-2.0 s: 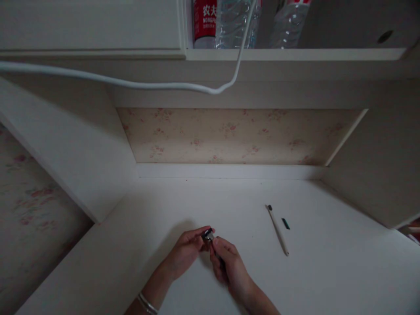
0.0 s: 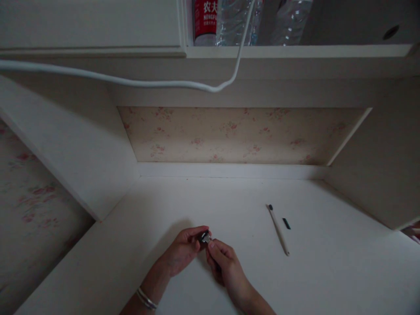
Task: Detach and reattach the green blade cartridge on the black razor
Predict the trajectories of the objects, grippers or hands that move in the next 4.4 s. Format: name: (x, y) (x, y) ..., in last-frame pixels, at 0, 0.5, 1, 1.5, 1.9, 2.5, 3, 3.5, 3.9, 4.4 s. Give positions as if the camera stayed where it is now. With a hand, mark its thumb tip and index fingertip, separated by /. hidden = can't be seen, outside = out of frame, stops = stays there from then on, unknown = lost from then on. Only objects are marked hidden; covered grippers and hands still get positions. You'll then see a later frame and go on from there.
black and grey razor: (211, 247) (211, 249) (219, 263) (217, 259) (210, 241) (207, 240) (208, 240) (258, 219) (270, 217) (272, 216)
left hand: (199, 244)/(206, 229) (199, 247)/(207, 234) (202, 252)/(210, 244) (201, 243)/(209, 231) (199, 230)/(201, 220) (201, 229)/(201, 227) (202, 230)/(201, 222) (203, 228)/(205, 231) (204, 230)/(207, 234) (205, 232)/(208, 234)
right hand: (210, 241)/(212, 261) (209, 242)/(210, 260) (210, 242)/(206, 259) (213, 235)/(206, 252) (209, 237)/(204, 239) (208, 237)/(200, 244) (205, 244)/(203, 235) (257, 220)/(259, 226) (270, 221)/(272, 225) (275, 220)/(277, 224)

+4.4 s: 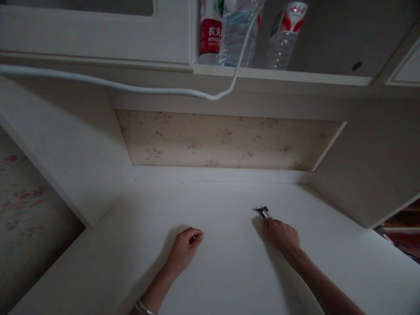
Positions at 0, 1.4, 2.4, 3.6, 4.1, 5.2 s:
left hand: (202, 235)/(205, 237) (199, 256)/(212, 251) (202, 251)/(209, 256) stops
right hand: (268, 223)/(269, 226) (206, 257)/(202, 259) (210, 262)/(207, 267) (212, 273)/(206, 278) stops

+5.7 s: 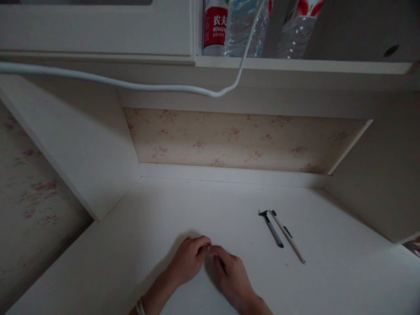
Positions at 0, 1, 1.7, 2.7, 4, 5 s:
left hand: (207, 246)/(213, 251) (214, 251)/(214, 258) (213, 253)/(211, 263) (212, 252)/(214, 260) stops
right hand: (216, 257)/(209, 259) (216, 249)/(213, 250) (215, 252)/(213, 252) (215, 251)/(213, 251) (215, 252)/(212, 253) (218, 257)/(211, 248)

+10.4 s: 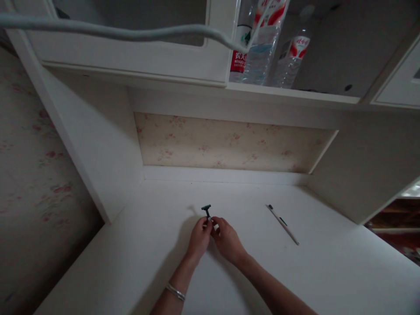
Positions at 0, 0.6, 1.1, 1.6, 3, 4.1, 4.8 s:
black and grey razor: (209, 219) (170, 207) (175, 212) (173, 210) (172, 211) (172, 210) (170, 213)
white toothbrush: (283, 225) (275, 214) (272, 214) (194, 210) (182, 214) stops
green blade cartridge: (283, 221) (283, 221) (283, 221) (283, 221) (283, 221) (215, 211) (184, 212)
left hand: (212, 219)/(214, 220) (172, 216)/(167, 205) (171, 223)/(173, 209) (173, 217)/(172, 215) (180, 217)/(178, 221) (181, 216)/(180, 220) (207, 217)/(208, 234)
right hand: (214, 230)/(209, 220) (274, 215)/(273, 211) (278, 225)/(268, 215) (199, 220)/(196, 217) (290, 226)/(275, 213) (215, 218)/(212, 206) (186, 217)/(185, 206)

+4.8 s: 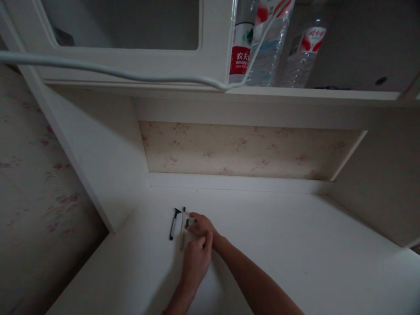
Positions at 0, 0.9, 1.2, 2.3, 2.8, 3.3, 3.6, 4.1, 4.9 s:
left hand: (211, 233)/(213, 251) (239, 255)/(241, 275) (232, 248)/(234, 278) (237, 254)/(242, 265) (238, 254)/(242, 268) stops
right hand: (189, 229)/(189, 217) (226, 261)/(218, 262) (227, 255)/(221, 269) (227, 257)/(217, 261) (228, 257)/(217, 263) stops

